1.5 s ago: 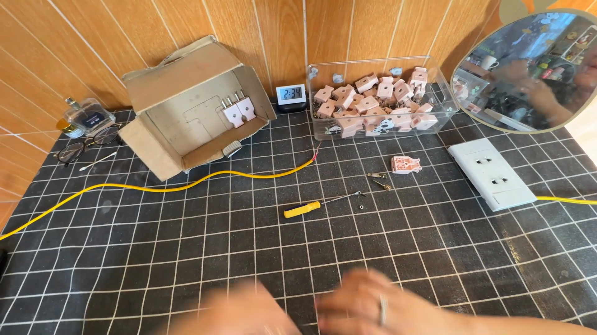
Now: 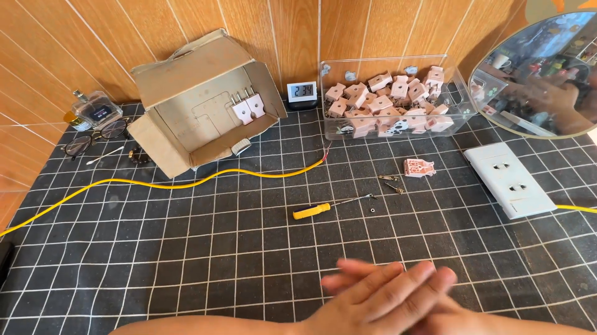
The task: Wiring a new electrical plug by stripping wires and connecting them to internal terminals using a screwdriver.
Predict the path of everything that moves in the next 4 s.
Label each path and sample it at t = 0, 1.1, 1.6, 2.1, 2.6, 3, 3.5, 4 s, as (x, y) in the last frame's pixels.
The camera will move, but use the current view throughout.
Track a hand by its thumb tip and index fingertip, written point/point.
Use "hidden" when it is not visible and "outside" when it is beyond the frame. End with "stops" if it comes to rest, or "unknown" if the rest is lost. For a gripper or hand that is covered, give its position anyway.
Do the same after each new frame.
metal plug terminal: (394, 188) (394, 190) (384, 190) (382, 188) (386, 198) stops
left hand: (411, 327)/(448, 296) (310, 220)/(325, 205) (316, 210)/(318, 198) (323, 214)/(325, 199) (320, 215)/(330, 205) (315, 216)/(330, 210) (316, 211)/(330, 209) (318, 212)/(325, 203)
right hand: (377, 300)/(344, 278) (397, 201)/(397, 188) (391, 187)/(386, 188) (392, 187)/(383, 177) (387, 196)/(381, 193) (386, 197)/(379, 195) stops

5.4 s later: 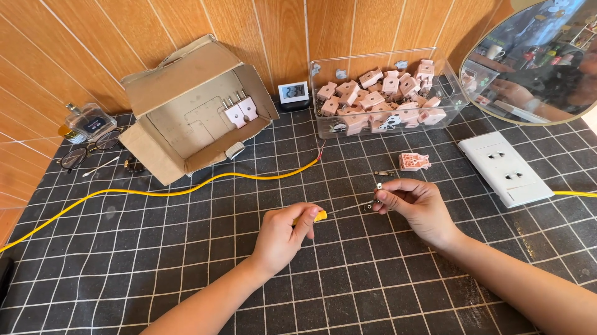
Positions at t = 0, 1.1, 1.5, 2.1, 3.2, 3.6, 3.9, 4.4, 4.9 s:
yellow-handled screwdriver: (322, 215) (315, 211) (315, 208) (321, 213) (325, 220) (329, 220) (327, 217) (331, 227) (326, 218)
metal plug terminal: (382, 173) (383, 176) (383, 184) (389, 192) (382, 202) (388, 196) (387, 198) (373, 216) (386, 197)
left hand: (313, 208)/(320, 213) (306, 203)/(315, 208) (308, 204)/(316, 206) (318, 214)/(321, 206) (320, 226)/(328, 224) (326, 232)/(329, 214) (326, 227)/(330, 212) (324, 223)/(331, 223) (326, 225)/(329, 211)
right hand: (380, 193)/(375, 193) (394, 184)/(389, 181) (387, 189)/(379, 176) (389, 189)/(385, 187) (382, 203)/(386, 204) (384, 198)/(390, 201) (383, 201)/(385, 203) (370, 216)/(369, 217) (388, 196)/(384, 199)

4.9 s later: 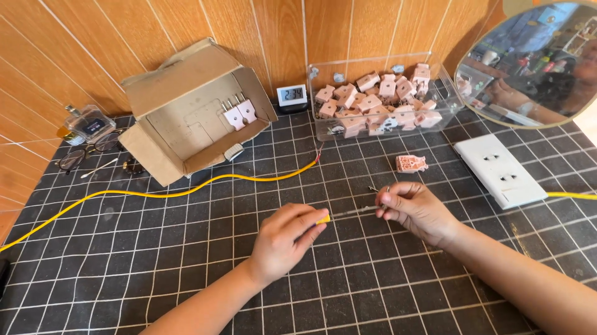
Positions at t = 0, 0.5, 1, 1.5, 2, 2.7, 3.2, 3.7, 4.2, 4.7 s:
yellow-handled screwdriver: (325, 219) (321, 215) (321, 214) (322, 216) (331, 224) (340, 225) (324, 217) (323, 216) (325, 223) (327, 221)
metal plug terminal: (383, 198) (377, 197) (378, 196) (378, 202) (381, 196) (372, 205) (386, 193) (383, 199) stops
left hand: (324, 226)/(328, 212) (317, 219)/(324, 215) (317, 219)/(323, 212) (319, 220)/(325, 212) (323, 220)/(335, 226) (336, 234)/(341, 220) (321, 225)/(325, 210) (317, 225)/(326, 210) (319, 223)/(331, 221) (319, 231)/(331, 215)
right hand: (386, 198)/(382, 200) (383, 199)/(372, 194) (383, 199)/(374, 195) (382, 203)/(377, 200) (386, 198)/(380, 195) (377, 209)/(370, 204) (392, 197)/(384, 189) (391, 206)/(386, 193) (387, 203)/(384, 194) (386, 204)/(383, 197)

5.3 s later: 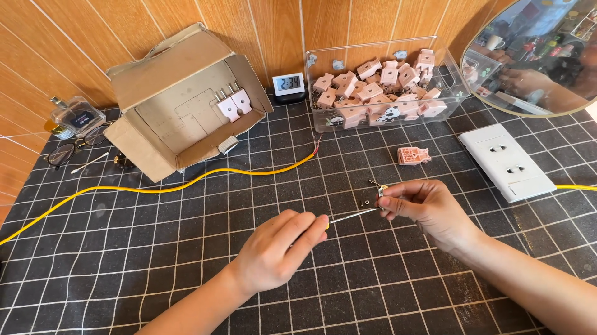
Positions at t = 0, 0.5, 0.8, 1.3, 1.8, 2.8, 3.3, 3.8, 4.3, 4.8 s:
yellow-handled screwdriver: (325, 224) (321, 223) (319, 213) (321, 215) (318, 218) (313, 215) (312, 210) (307, 201) stops
metal plug terminal: (381, 198) (381, 195) (382, 194) (383, 193) (382, 193) (379, 201) (379, 201) (380, 198) (369, 217) (363, 238)
left hand: (322, 230)/(323, 217) (316, 218)/(329, 223) (312, 218)/(321, 208) (315, 220)/(323, 211) (308, 217)/(318, 207) (307, 210)/(315, 206) (311, 212)/(316, 199) (305, 203)/(308, 193) (308, 210)/(306, 201) (358, 246)/(361, 233)
right hand: (383, 203)/(380, 199) (387, 203)/(385, 193) (389, 200)/(387, 192) (390, 197)/(387, 190) (387, 197)/(385, 191) (384, 204)/(379, 199) (382, 208)/(382, 204) (381, 207)/(380, 201) (378, 224)/(368, 216) (367, 248)/(363, 237)

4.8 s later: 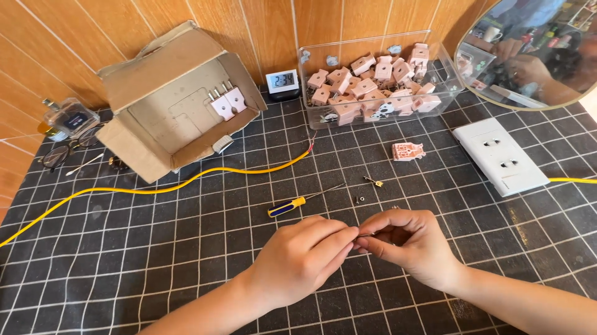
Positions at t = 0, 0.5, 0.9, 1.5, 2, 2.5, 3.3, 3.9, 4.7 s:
left hand: (351, 245)/(354, 232) (347, 242)/(344, 235) (347, 243)/(344, 239) (343, 241)/(349, 235) (343, 239)/(350, 230) (346, 242)/(342, 241) (344, 242)/(339, 239) (341, 242)/(321, 239) (348, 245)/(344, 227)
right hand: (361, 246)/(357, 236) (361, 242)/(357, 235) (362, 242)/(358, 232) (358, 241)/(352, 236) (362, 235)/(357, 229) (360, 240)/(356, 233) (354, 241)/(350, 236) (352, 248)/(343, 227) (358, 246)/(350, 234)

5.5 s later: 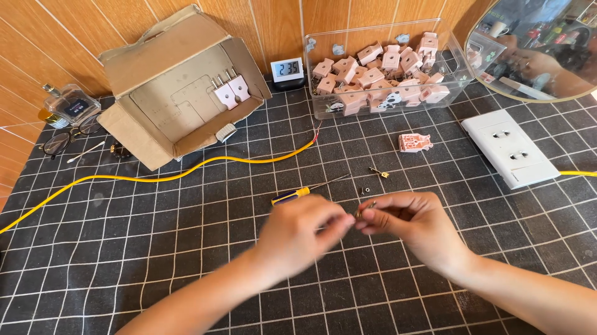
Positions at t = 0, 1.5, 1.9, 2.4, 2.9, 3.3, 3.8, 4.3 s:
yellow-handled screwdriver: (303, 192) (304, 190) (304, 200) (304, 193) (299, 171) (308, 187) stops
metal plug terminal: (363, 211) (365, 204) (366, 208) (365, 207) (364, 203) (364, 205) (367, 194) (367, 193)
yellow electrical cable: (155, 180) (155, 180) (155, 180) (155, 180) (155, 180) (155, 180) (160, 200) (174, 223)
left hand: (345, 215)/(341, 214) (295, 195)/(304, 185) (306, 199)/(310, 195) (305, 202)/(315, 180) (301, 175)/(302, 167) (292, 173)/(294, 165) (281, 174)/(290, 162) (318, 221)/(334, 220)
right hand: (367, 215)/(360, 209) (365, 208)/(362, 201) (366, 215)/(361, 208) (364, 215)/(362, 206) (372, 201)/(364, 203) (370, 200)/(361, 204) (368, 190)/(359, 191) (371, 192)/(361, 191)

